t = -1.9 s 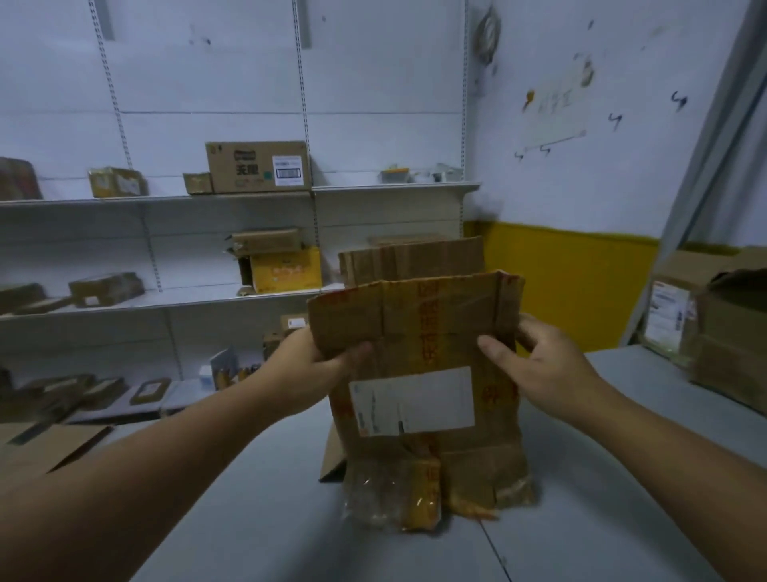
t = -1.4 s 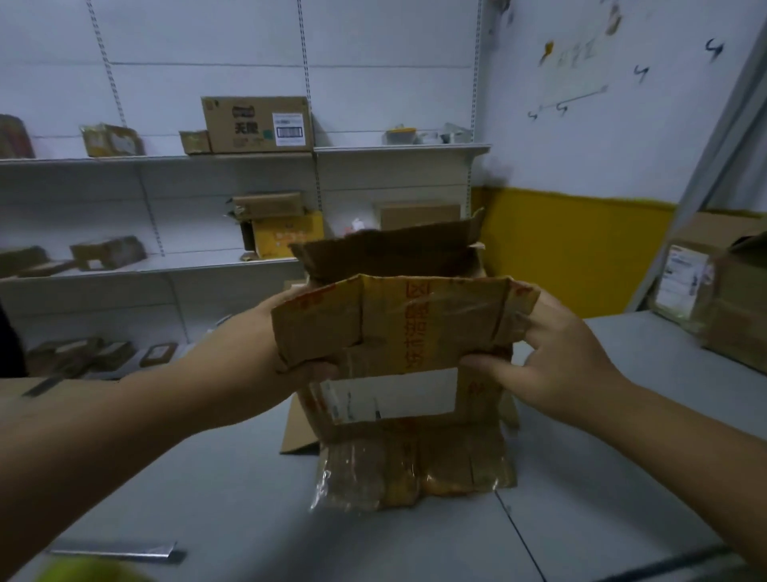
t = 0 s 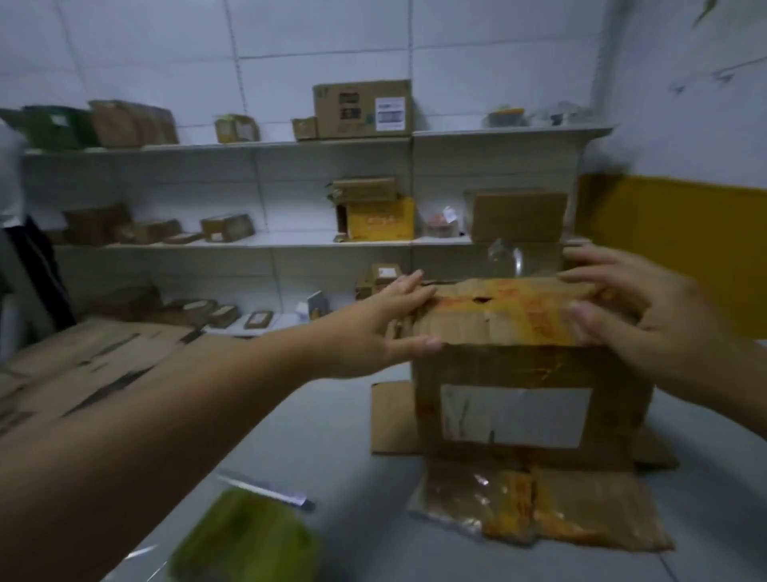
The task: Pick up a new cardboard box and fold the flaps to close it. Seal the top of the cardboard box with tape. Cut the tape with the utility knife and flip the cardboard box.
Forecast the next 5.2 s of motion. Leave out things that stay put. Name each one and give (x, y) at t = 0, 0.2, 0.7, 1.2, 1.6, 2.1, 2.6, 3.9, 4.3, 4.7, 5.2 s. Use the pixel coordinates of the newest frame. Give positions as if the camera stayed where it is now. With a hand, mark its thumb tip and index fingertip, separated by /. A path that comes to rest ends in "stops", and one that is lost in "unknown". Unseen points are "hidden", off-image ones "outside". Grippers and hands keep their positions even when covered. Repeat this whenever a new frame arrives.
brown cardboard box with white label and orange tape: (531, 384) (544, 354) (527, 392) (527, 392) (527, 392) (527, 392) (527, 392) (482, 394) (488, 393) (496, 392) (506, 389)
yellow-green tape roll: (246, 542) (246, 542) (223, 578) (88, 468) (171, 353) (571, 207) (558, 278) (661, 369) (661, 345) stops
slim metal utility knife: (266, 492) (266, 492) (266, 492) (266, 492) (266, 492) (266, 492) (266, 492) (266, 492) (266, 492) (304, 490) (598, 234)
left hand: (441, 342)/(441, 281) (409, 341)/(421, 295) (152, 474)/(168, 458) (111, 501)/(150, 522) (115, 458)/(153, 400) (366, 277)/(379, 278) (410, 329)/(413, 337) (488, 296)/(485, 280) unknown
right hand: (557, 300)/(547, 271) (352, 427)/(344, 386) (183, 500)/(235, 540) (60, 369)/(108, 413) (140, 275)/(157, 319) (527, 137)/(580, 196) (508, 234)/(549, 271) (598, 305)/(611, 337) unknown

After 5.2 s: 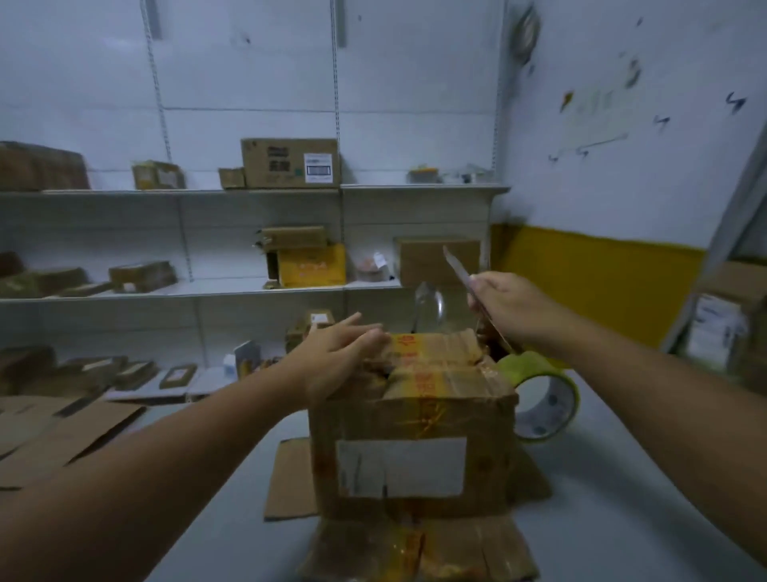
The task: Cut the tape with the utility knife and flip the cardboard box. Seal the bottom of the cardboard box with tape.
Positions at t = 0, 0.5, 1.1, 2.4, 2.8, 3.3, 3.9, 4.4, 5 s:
brown cardboard box with white label and orange tape: (413, 430) (403, 423) (425, 422) (414, 406) stops
yellow-green tape roll: (539, 396) (539, 396) (539, 396) (457, 562) (448, 563) outside outside outside outside
slim metal utility knife: (470, 286) (452, 317) (449, 308) (464, 301) (420, 472) (533, 463) outside outside (158, 559)
left hand: (383, 331)/(394, 331) (438, 414)/(345, 369) (380, 489)/(358, 430) outside/(452, 479) outside/(447, 479) outside/(443, 501) (165, 554)/(140, 522) outside outside
right hand: (467, 277)/(466, 309) (468, 324)/(463, 339) (461, 305)/(468, 347) (450, 298)/(465, 331) (424, 457)/(464, 467) (526, 448)/(565, 464) outside outside (199, 534)/(227, 531)

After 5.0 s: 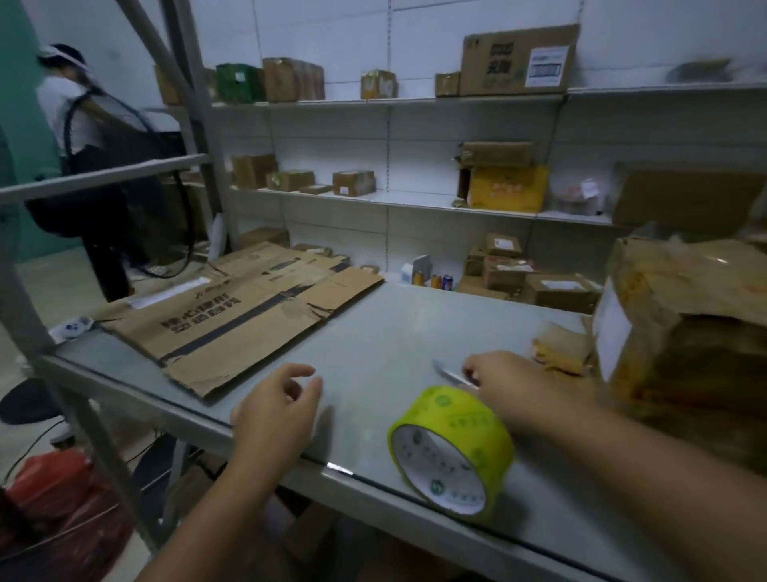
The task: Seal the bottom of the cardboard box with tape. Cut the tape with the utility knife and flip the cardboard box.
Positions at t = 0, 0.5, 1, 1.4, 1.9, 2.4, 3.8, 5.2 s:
brown cardboard box with white label and orange tape: (686, 342) (696, 372) (674, 375) (670, 374) (683, 381) (685, 356) stops
yellow-green tape roll: (451, 452) (451, 452) (451, 452) (451, 452) (451, 452) (473, 460) (325, 336) outside
slim metal utility knife: (458, 378) (697, 396) stops
left hand: (321, 377)/(318, 365) (747, 241)/(764, 227) (746, 301)/(728, 283) (757, 307)/(738, 284) (765, 375)/(741, 277) (394, 357)/(401, 349) (316, 360)/(342, 348) (659, 330)/(634, 311)
right hand: (453, 380)/(469, 387) (758, 237)/(747, 219) outside outside (764, 348)/(736, 289) (473, 390)/(469, 429) (336, 273)/(333, 298) outside

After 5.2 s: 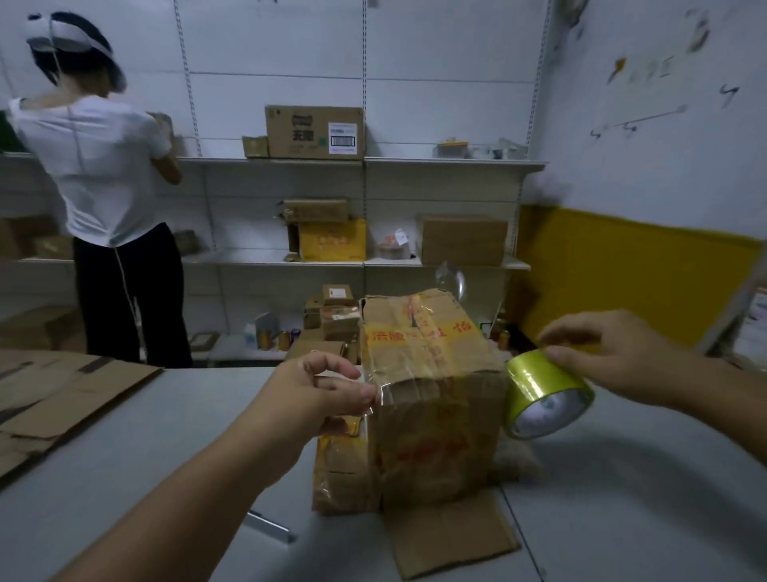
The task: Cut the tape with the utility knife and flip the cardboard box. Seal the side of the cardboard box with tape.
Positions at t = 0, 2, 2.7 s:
brown cardboard box with white label and orange tape: (431, 402) (428, 399) (499, 460)
slim metal utility knife: (270, 527) hidden (408, 324)
left hand: (377, 397)/(360, 380) (409, 402)/(422, 340) (354, 404)/(363, 380)

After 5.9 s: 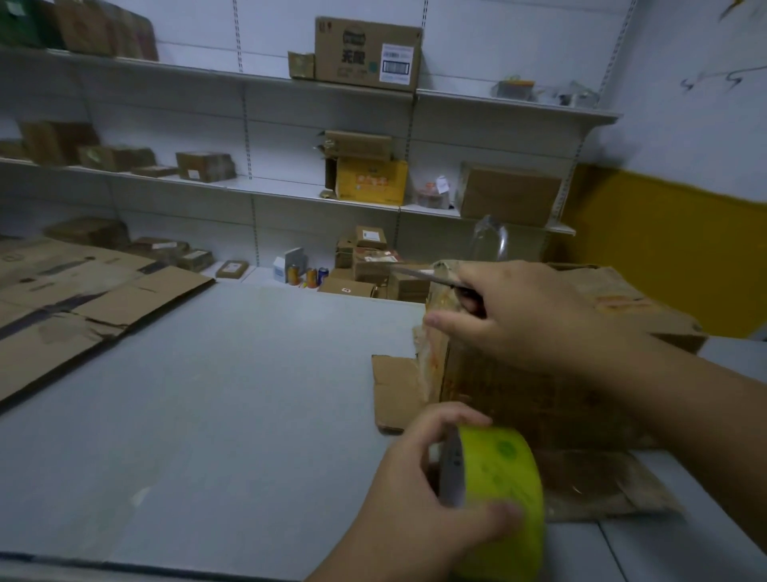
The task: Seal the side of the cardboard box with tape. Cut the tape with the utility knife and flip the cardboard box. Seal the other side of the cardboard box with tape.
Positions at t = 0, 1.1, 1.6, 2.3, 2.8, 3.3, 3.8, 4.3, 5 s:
brown cardboard box with white label and orange tape: (557, 378) hidden (455, 365) (455, 365) (455, 365) (455, 365) (448, 372) (462, 370) (456, 370)
yellow-green tape roll: (489, 502) hidden hidden (547, 567) outside (606, 380) (609, 410) stops
slim metal utility knife: (437, 280) hidden hidden (615, 521) (754, 287) (552, 272) (447, 290) (453, 273) (459, 266)

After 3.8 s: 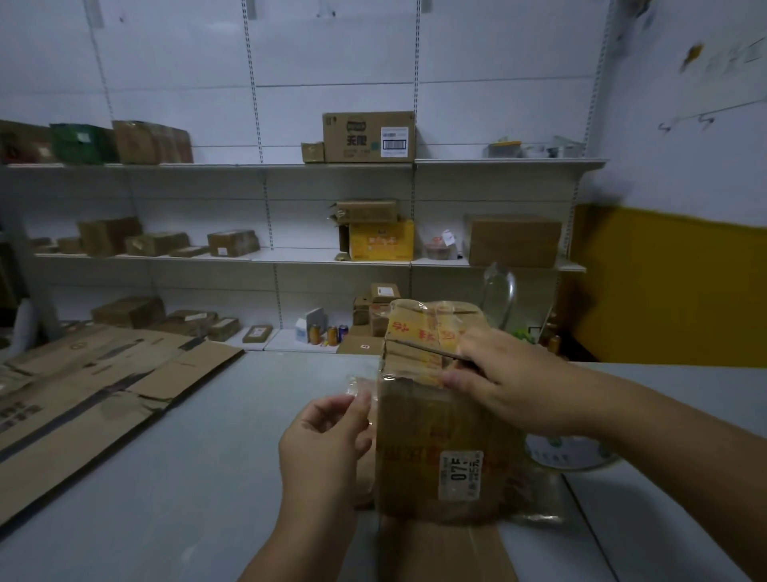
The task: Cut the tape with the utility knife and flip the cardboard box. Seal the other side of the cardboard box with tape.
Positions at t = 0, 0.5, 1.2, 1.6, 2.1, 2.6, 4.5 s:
brown cardboard box with white label and orange tape: (441, 422) (456, 420) (450, 420) (438, 389) (520, 431) (526, 451) (507, 402)
yellow-green tape roll: (569, 449) (569, 449) (569, 449) (569, 449) (569, 449) (434, 515) (436, 550)
slim metal utility knife: (434, 352) (441, 334) (447, 327) (572, 254) (458, 324) (430, 311) (533, 426)
left hand: (361, 394)/(359, 397) (418, 379)/(420, 357) (389, 385)/(387, 344) (341, 339)/(379, 344) (380, 366)/(375, 351) outside/(417, 415) outside/(434, 473)
right hand: (432, 369)/(453, 379) (434, 347)/(452, 368) (412, 341)/(434, 349) (542, 275)/(548, 300) (456, 340)/(483, 361) (403, 364)/(440, 353) (563, 426)/(561, 451)

